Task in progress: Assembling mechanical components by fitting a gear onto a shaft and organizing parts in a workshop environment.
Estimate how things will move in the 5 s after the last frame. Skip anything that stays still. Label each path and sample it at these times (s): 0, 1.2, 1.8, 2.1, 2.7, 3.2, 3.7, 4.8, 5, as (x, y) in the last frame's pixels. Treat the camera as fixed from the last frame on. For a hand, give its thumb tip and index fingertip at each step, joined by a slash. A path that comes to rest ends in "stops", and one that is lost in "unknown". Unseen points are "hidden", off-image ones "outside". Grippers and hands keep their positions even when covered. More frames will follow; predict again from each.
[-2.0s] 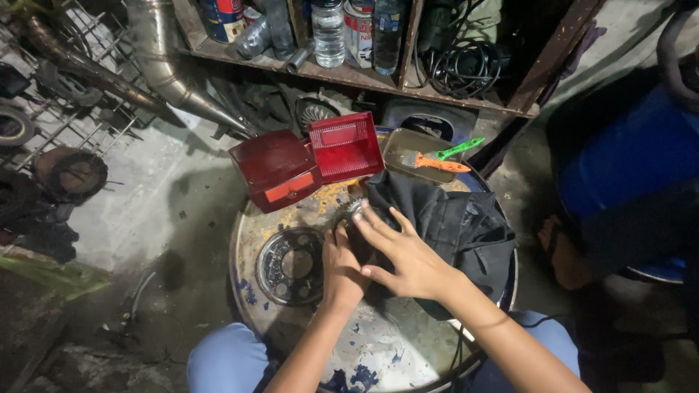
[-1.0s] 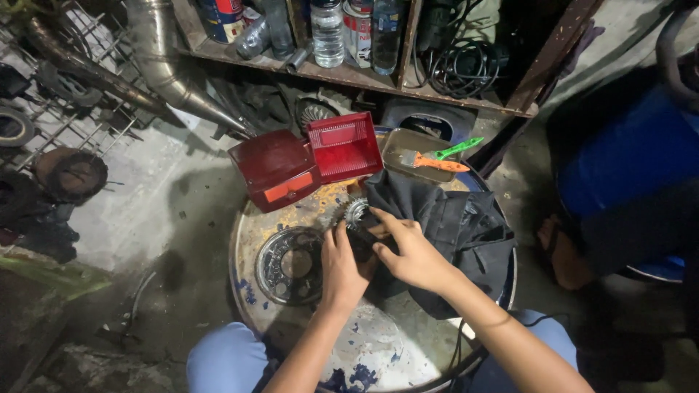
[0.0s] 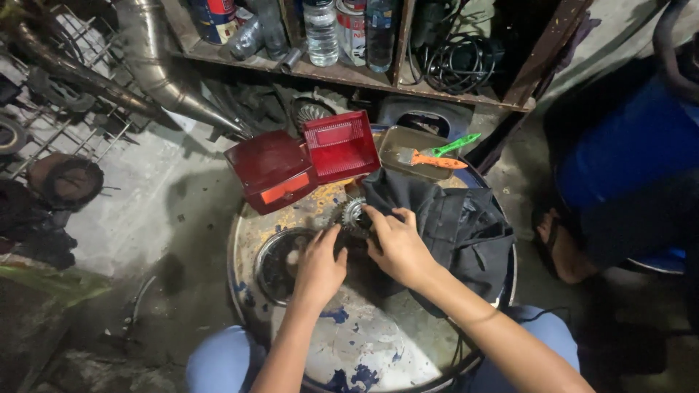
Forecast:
left hand: (345, 252)/(338, 227) (348, 246)/(348, 235) (346, 246)/(345, 236) (348, 245)/(346, 236) (345, 240)/(345, 233) (347, 241)/(347, 232) (348, 243)/(349, 235) stops

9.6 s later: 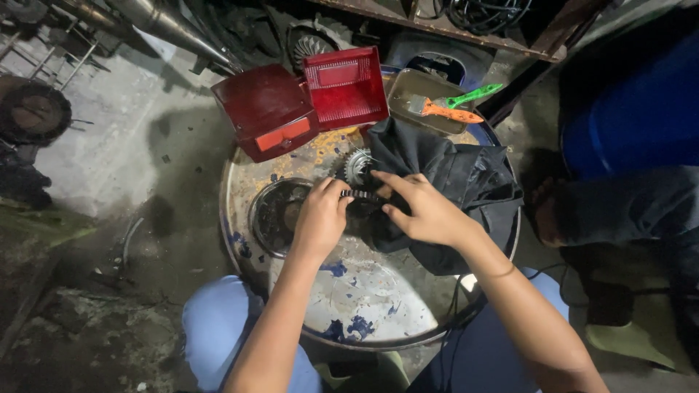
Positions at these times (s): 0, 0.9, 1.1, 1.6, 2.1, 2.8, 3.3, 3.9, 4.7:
left hand: (349, 197)/(347, 192) (335, 197)/(338, 190) (335, 196)/(341, 189) (345, 201)/(351, 194) (340, 201)/(346, 194) (343, 193)/(351, 188) (347, 197)/(349, 194) stops

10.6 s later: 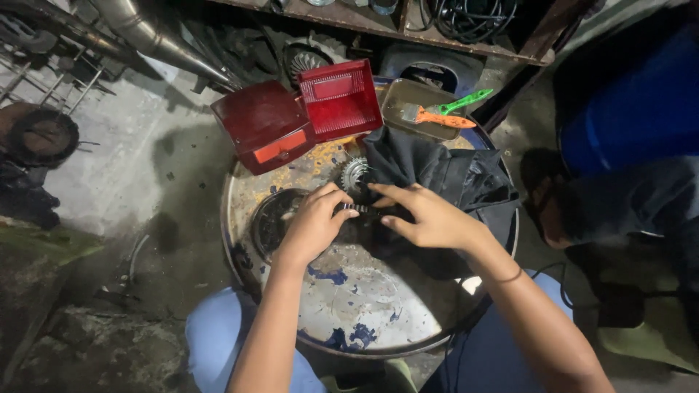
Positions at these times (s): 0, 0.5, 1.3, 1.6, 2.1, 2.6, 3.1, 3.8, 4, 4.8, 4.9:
right hand: (384, 220)/(368, 184) (377, 228)/(361, 189) (376, 230)/(365, 186) (372, 233)/(364, 187) (377, 230)/(370, 181) (381, 227)/(371, 185) (379, 223)/(368, 179) (375, 227)/(362, 182) (381, 220)/(371, 176) (381, 215)/(376, 173) (375, 223)/(366, 178)

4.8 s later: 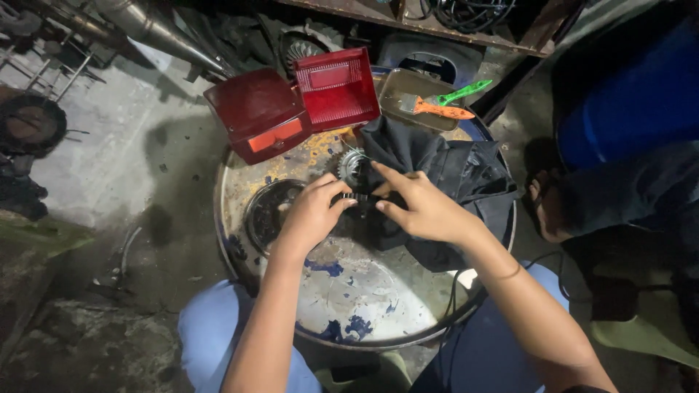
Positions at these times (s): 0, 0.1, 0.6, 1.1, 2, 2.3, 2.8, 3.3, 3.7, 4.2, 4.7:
right hand: (378, 205)/(374, 162) (372, 213)/(363, 167) (377, 210)/(362, 166) (392, 216)/(365, 160) (392, 208)/(376, 162) (381, 208)/(371, 160) stops

